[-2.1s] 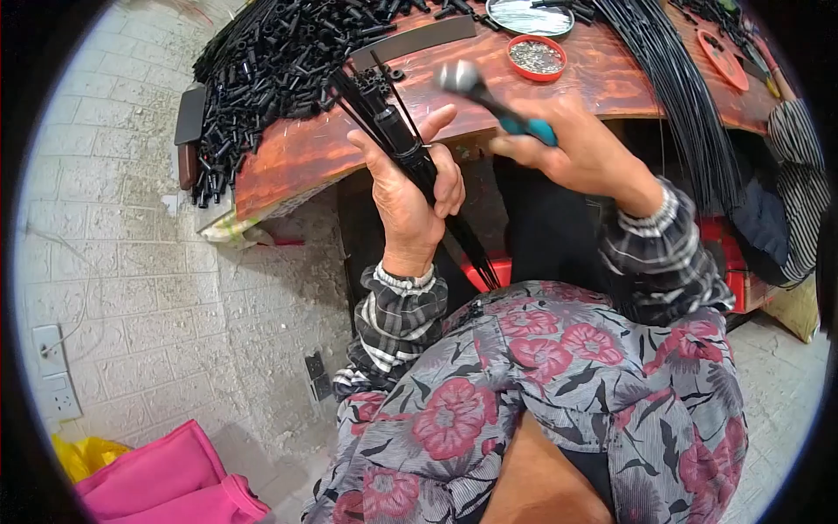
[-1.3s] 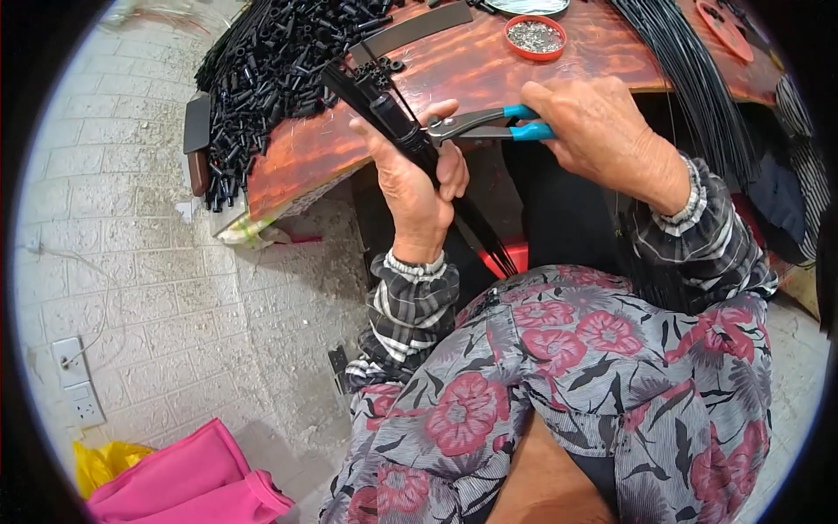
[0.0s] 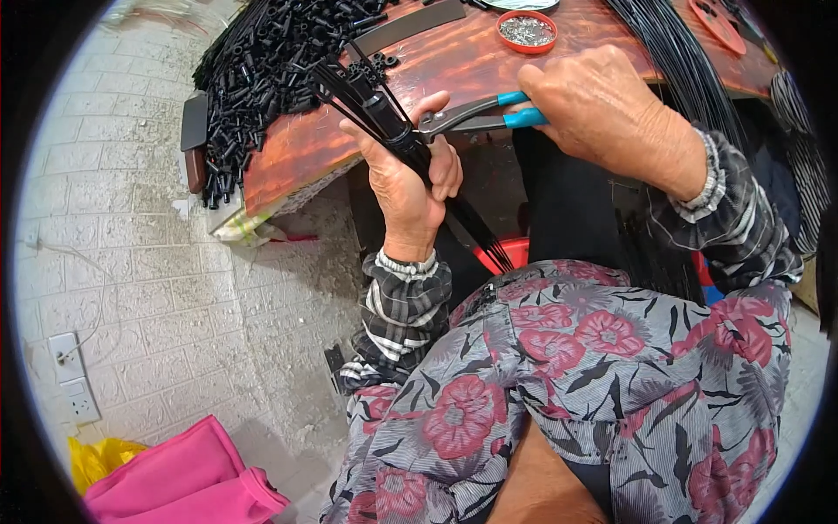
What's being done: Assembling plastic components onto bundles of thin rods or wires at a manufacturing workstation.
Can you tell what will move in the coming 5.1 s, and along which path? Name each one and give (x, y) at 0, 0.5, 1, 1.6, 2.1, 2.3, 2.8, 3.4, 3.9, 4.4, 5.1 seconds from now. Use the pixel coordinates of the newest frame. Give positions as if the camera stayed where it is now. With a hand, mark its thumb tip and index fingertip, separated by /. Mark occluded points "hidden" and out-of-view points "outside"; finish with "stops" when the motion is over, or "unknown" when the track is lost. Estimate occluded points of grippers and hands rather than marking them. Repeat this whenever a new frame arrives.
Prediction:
teal-handled pliers: (477, 115) (446, 117) (462, 52) stops
bundle of thin black rods: (422, 160) (400, 162) (328, 197) (474, 168) (407, 157) (413, 147) (415, 143) (417, 149) (429, 145) (432, 157) (421, 158)
left hand: (346, 141)/(459, 109) (328, 144)/(421, 106) (236, 207)/(257, 151) (457, 215)/(482, 217) (363, 101)/(364, 68) (382, 85)/(398, 66) (328, 65)/(365, 65) (328, 63)/(352, 60) (341, 49)/(361, 49) (337, 54)/(365, 55) (320, 72)/(336, 74)
right hand: (548, 115)/(557, 97) (504, 126)/(513, 112) (459, 192)/(461, 184) (474, 174)/(487, 172) (467, 195)/(483, 191) (389, 69)/(388, 62) (363, 98)/(380, 86) (395, 42)/(380, 22) (403, 23)/(382, 27) (390, 88)/(424, 78) (371, 88)/(389, 94)

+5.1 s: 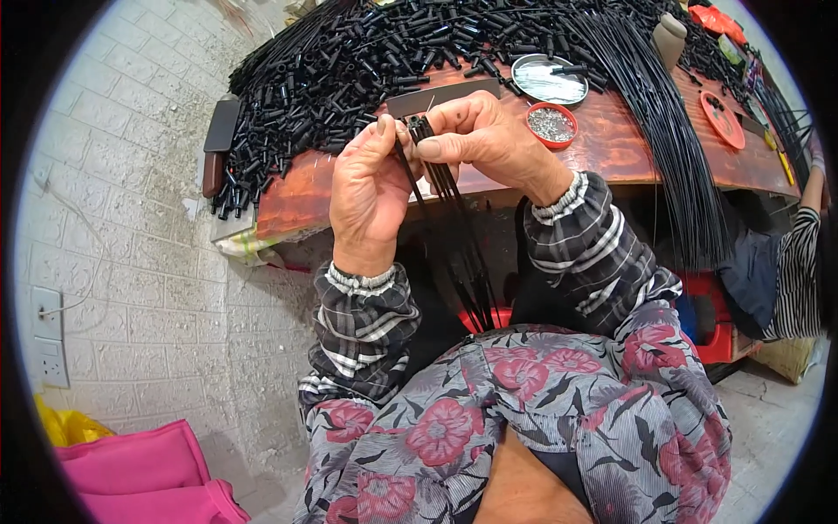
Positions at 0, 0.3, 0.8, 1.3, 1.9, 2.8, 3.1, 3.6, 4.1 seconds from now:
bundle of thin black rods: (453, 225) (457, 223) (461, 221) (477, 215) (485, 213) (459, 231) stops
small black plastic ring cap: hidden hidden hidden hidden (405, 154) (368, 110) (363, 111) (385, 121) (393, 122)
left hand: (386, 128)/(399, 134) (400, 137)/(407, 134) (404, 140)/(410, 133) (443, 148)/(447, 133) (415, 170)/(407, 157) (355, 106)/(382, 99) (353, 114)/(375, 108) (371, 121)/(400, 97) (391, 114)/(403, 101)
right hand: (427, 156)/(437, 164) (426, 163)/(450, 173) (436, 156)/(465, 169) (478, 143)/(460, 141) (486, 134)/(471, 135) (425, 169)/(420, 177) (411, 174)/(430, 194) (416, 165)/(418, 172) (417, 166)/(429, 177)

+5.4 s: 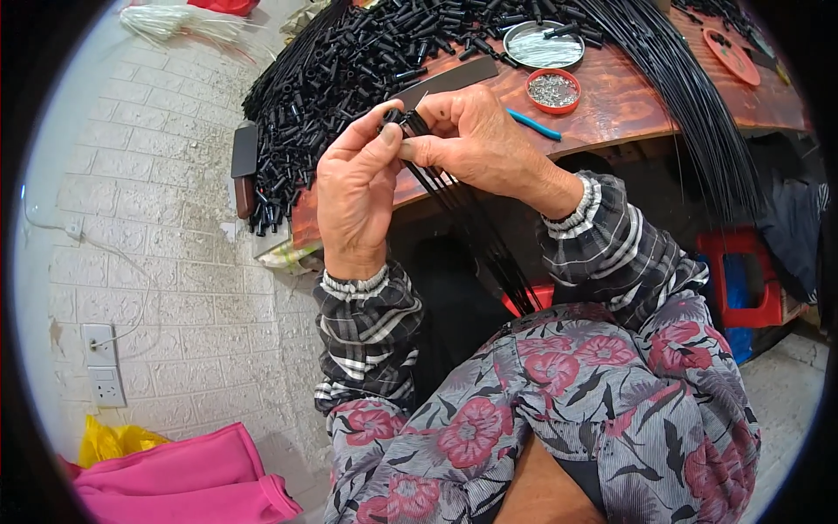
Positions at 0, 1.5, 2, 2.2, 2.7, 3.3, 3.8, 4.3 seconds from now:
bundle of thin black rods: (471, 220) (462, 231) (453, 228) (465, 227) (466, 217) (469, 217) stops
small black plastic ring cap: (394, 118) (385, 146) (379, 141) (392, 125) (403, 115) (411, 117) (420, 113) (410, 108)
left hand: (393, 131)/(408, 115) (372, 171)/(411, 132) (380, 156)/(376, 124) (386, 154)/(382, 125) (405, 143)/(407, 129) (420, 143)/(420, 127) (424, 135)/(443, 112) (424, 131)/(447, 101)
right hand: (417, 154)/(441, 155) (412, 192)/(444, 183) (401, 172)/(412, 175) (418, 156)/(423, 158) (429, 146)/(438, 150) (442, 154)/(435, 157) (449, 140)/(435, 148) (438, 127)/(438, 155)

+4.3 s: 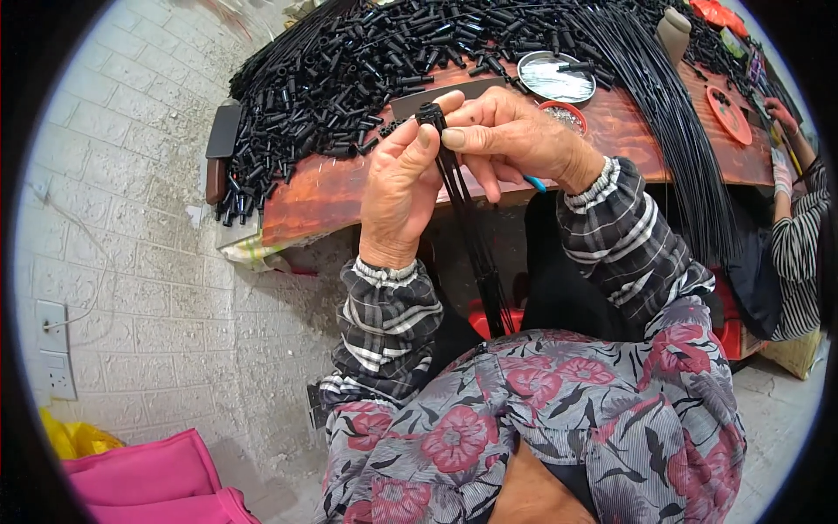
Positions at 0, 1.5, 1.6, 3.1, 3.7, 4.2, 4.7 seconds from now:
teal-handled pliers: (534, 182) (534, 182) (496, 137) (468, 206) (477, 222) (475, 227) (500, 223)
bundle of thin black rods: (471, 229) (422, 228) (423, 230) (441, 281) (446, 284) (447, 280) (446, 268)
small black plastic ring cap: (429, 115) (356, 178) (356, 181) (404, 236) (410, 246) (406, 251) (424, 246)
left hand: (440, 141)/(464, 116) (341, 198)/(402, 190) (339, 203)/(399, 192) (386, 254)/(427, 209) (467, 269)/(449, 214) (459, 283)/(445, 222) (467, 278)/(450, 207)
right hand: (458, 141)/(446, 168) (507, 202)/(490, 144) (516, 212)/(496, 146) (512, 211)/(482, 180) (548, 227)/(515, 196) (536, 239)/(520, 198) (562, 245)/(526, 216)

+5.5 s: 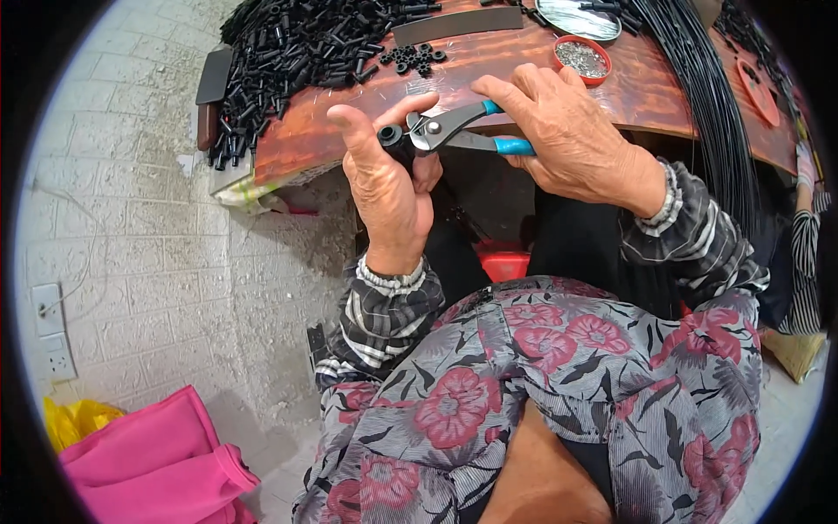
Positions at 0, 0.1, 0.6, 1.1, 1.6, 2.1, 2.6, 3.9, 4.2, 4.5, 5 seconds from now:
teal-handled pliers: (469, 128) (464, 127) (473, 124) (454, 126) (551, 19) (543, 24) (588, 5) (532, 45) (527, 43) (550, 54) (469, 134)
bundle of thin black rods: (437, 194) (436, 194) (442, 193) (429, 191) (458, 188) (469, 189) (486, 186) (501, 172) (502, 170) (497, 169) (484, 199)
small black plastic ring cap: (389, 136) (385, 137) (393, 137) (375, 135) (389, 129) (433, 137) (457, 124) (458, 104) (464, 97) (462, 98) (439, 112)
left hand: (335, 128)/(444, 119) (332, 130)/(439, 119) (350, 124)/(446, 119) (327, 133)/(420, 111) (377, 155)/(422, 147) (431, 161)/(463, 156) (454, 146)/(486, 151) (438, 105)/(488, 89) (439, 98)/(491, 89) (439, 100)/(490, 90) (444, 128)/(471, 106)
right hand: (526, 156)/(491, 96) (524, 150)/(489, 89) (530, 134)/(509, 93) (494, 156)/(492, 147) (592, 65)/(594, 51) (588, 61)/(583, 55) (588, 48)/(583, 39) (512, 114)/(507, 101) (507, 101)/(501, 92) (509, 108)/(502, 99) (502, 122)/(493, 110)

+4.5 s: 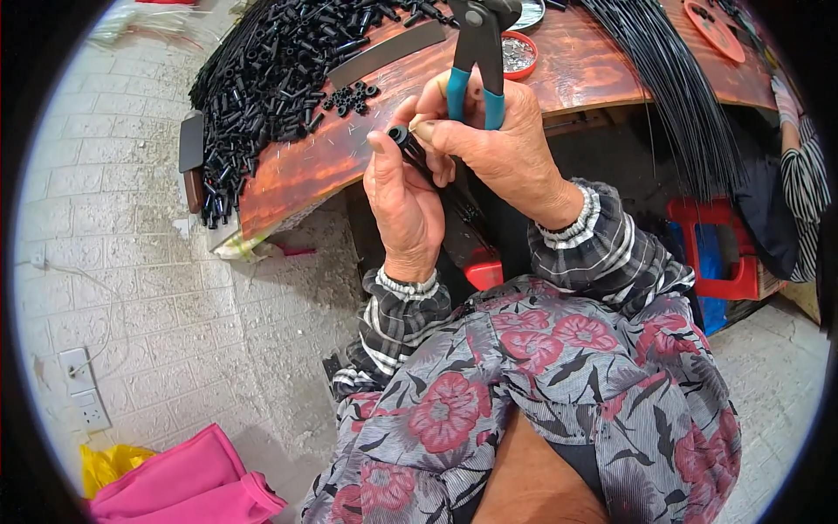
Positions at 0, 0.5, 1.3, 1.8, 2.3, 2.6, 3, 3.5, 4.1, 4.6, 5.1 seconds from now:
teal-handled pliers: (478, 63) (415, 168) (433, 155) (428, 151) (421, 157) (397, 160) (442, 81) (455, 103) stops
bundle of thin black rods: (448, 196) (444, 227) (418, 229) (419, 234) (403, 245) (398, 241) (356, 223) (284, 337) (361, 307) hidden hidden
small black plastic ring cap: (398, 135) (381, 154) (356, 184) (361, 181) (344, 195) (336, 190) hidden hidden hidden hidden hidden
left hand: (372, 146)/(428, 117) (387, 169)/(416, 135) (328, 177)/(413, 146) (336, 179)/(412, 155) (316, 196)/(389, 159) (310, 193)/(385, 162) (216, 245)/(244, 179) (195, 340)/(209, 316) (379, 306)/(388, 308) (380, 329)/(385, 330) (393, 318)/(399, 320)
right hand: (439, 137)/(430, 130) (434, 153)/(421, 145) (497, 153)/(473, 134) (482, 134)/(471, 118) (467, 170)/(468, 151) (453, 156)/(450, 145) (473, 110)/(485, 99) (624, 39)/(633, 34) (486, 134)/(495, 130) (465, 123)/(475, 119) (664, 14)/(671, 26)

